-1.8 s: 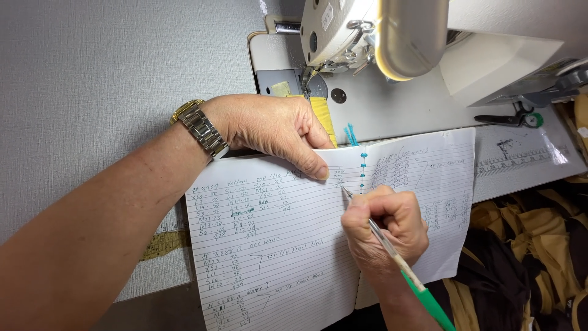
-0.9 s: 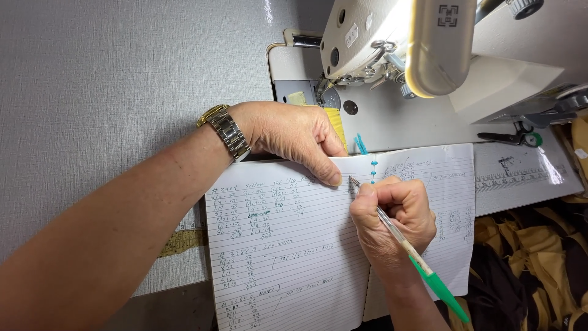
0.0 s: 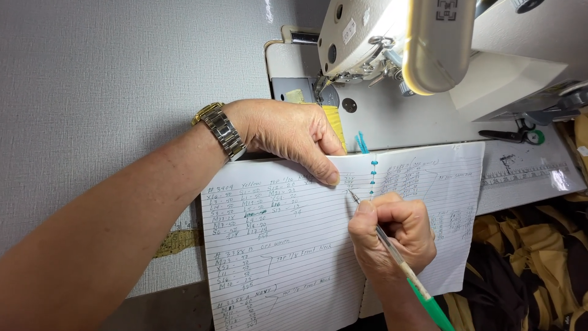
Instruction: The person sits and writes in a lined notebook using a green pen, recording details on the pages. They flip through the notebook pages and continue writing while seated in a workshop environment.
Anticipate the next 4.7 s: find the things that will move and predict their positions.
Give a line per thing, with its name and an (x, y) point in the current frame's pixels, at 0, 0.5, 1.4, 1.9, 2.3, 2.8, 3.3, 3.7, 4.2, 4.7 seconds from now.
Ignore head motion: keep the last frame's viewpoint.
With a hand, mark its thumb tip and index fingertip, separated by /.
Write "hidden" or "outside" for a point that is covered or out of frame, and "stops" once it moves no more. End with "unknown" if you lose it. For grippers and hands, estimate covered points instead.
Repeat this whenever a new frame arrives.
lined notebook with blue cover: (352, 240) (351, 238) (351, 238) (350, 237) (350, 237) (351, 237) (352, 238) (351, 237) (346, 236) (338, 225)
green-capped ballpoint pen: (401, 262) (399, 264) (399, 267) (400, 268) (399, 269) (397, 264) (393, 265) (396, 266) (396, 294) (376, 315)
left hand: (334, 185)/(324, 188) (333, 185)/(331, 189) (332, 186)/(336, 191) (331, 187)/(335, 192) (331, 186)/(334, 192) (333, 187)/(331, 192) (331, 187)/(324, 191) (331, 186)/(314, 183) (332, 187)/(344, 187) (315, 178)/(299, 183)
right hand: (365, 205)/(374, 225) (365, 210)/(375, 227) (363, 215)/(375, 230) (362, 214)/(375, 230) (360, 217)/(374, 230) (357, 216)/(373, 228) (355, 211)/(369, 226) (356, 217)/(370, 228) (369, 254)/(390, 261) (351, 285)/(360, 284)

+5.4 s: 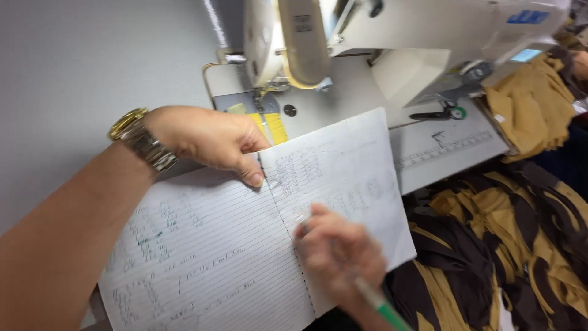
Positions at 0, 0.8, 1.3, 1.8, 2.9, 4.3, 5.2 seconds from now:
lined notebook with blue cover: (269, 232) (266, 238) (271, 234) (267, 249) (245, 255) (232, 252) (220, 258)
green-capped ballpoint pen: (356, 279) (353, 241) (354, 240) (368, 232) (405, 184) (391, 192) (399, 169)
left hand: (261, 188)/(267, 187) (273, 162)/(251, 149) (280, 159)/(271, 151) (288, 161)/(275, 151) (296, 168)/(285, 160) (312, 155)/(286, 157) (307, 151)/(292, 162)
right hand: (308, 246)/(313, 235) (307, 197)/(313, 196) (306, 198)/(314, 199) (316, 199)/(321, 198) (364, 160)/(367, 160) (347, 167)/(353, 164) (380, 145)/(385, 157)

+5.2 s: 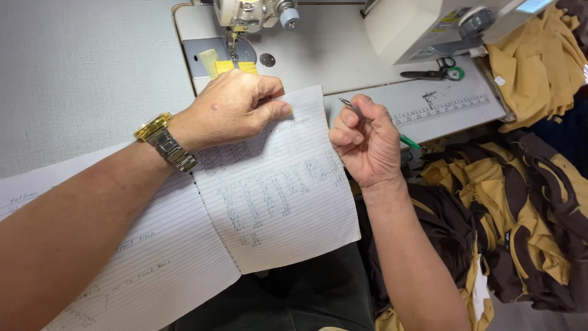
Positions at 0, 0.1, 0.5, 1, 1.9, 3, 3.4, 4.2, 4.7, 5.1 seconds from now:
green-capped ballpoint pen: (379, 124) (378, 124) (375, 137) (363, 164) (342, 168) (334, 166) (334, 165) (337, 164) stops
left hand: (287, 101)/(272, 114) (286, 101)/(272, 113) (286, 105)/(275, 116) (285, 109)/(286, 117) (274, 111)/(284, 120) (269, 118)/(286, 122) stops
right hand: (362, 99)/(366, 112) (362, 100)/(365, 112) (340, 110)/(345, 115) (313, 139)/(328, 140) (298, 129)/(312, 141) (295, 125)/(308, 139) (294, 122)/(307, 138) (299, 119)/(310, 136) (302, 121)/(315, 139) (304, 117)/(316, 135)

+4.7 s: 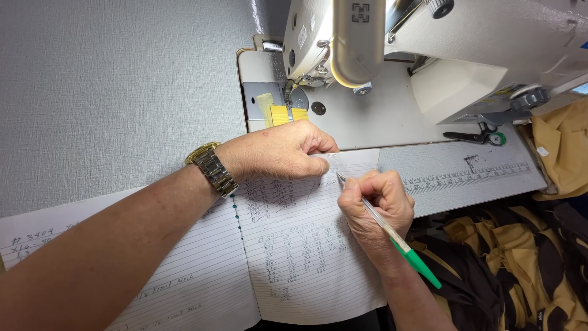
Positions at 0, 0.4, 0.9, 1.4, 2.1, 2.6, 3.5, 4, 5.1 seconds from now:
lined notebook with blue cover: (227, 252) (227, 252) (230, 251) (237, 259) (240, 257) (236, 254) (237, 251) (246, 247) (328, 266)
green-capped ballpoint pen: (388, 230) (390, 229) (395, 231) (410, 227) (402, 232) (396, 233) (522, 220) (405, 186) (475, 265)
left hand: (320, 167)/(334, 171) (320, 167)/(336, 172) (327, 163)/(333, 174) (330, 100)/(335, 190) (329, 173)/(327, 176) (340, 128)/(336, 157) (325, 177)/(329, 181) (329, 175)/(325, 172) (154, 310)/(48, 244)
right hand: (352, 176)/(364, 198) (355, 173)/(366, 194) (358, 175)/(368, 196) (367, 178)/(381, 195) (362, 177)/(370, 192) (357, 179)/(368, 200) (475, 193)/(481, 180) (372, 198)/(369, 209) (459, 255)/(431, 243)

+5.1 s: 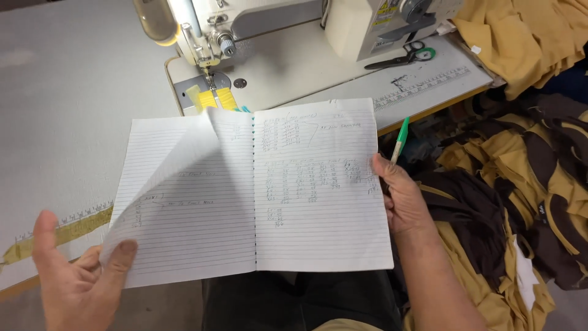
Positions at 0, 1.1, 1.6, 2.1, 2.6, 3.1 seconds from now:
lined notebook with blue cover: (254, 191) (226, 207) (241, 207) (245, 206) (252, 208) (256, 208)
green-capped ballpoint pen: (393, 161) (244, 181) (236, 186) (236, 188) (228, 200) (231, 198)
left hand: (127, 245)/(46, 214) (179, 248)/(197, 234) (162, 235)/(202, 215) (181, 231)/(204, 218) (182, 233)/(213, 229) (197, 230)/(216, 236)
right hand: (375, 157)/(356, 156) (213, 186)/(205, 204) (193, 212)/(204, 194) (199, 215)/(206, 195) (201, 229)/(214, 219) (207, 220)/(216, 217)

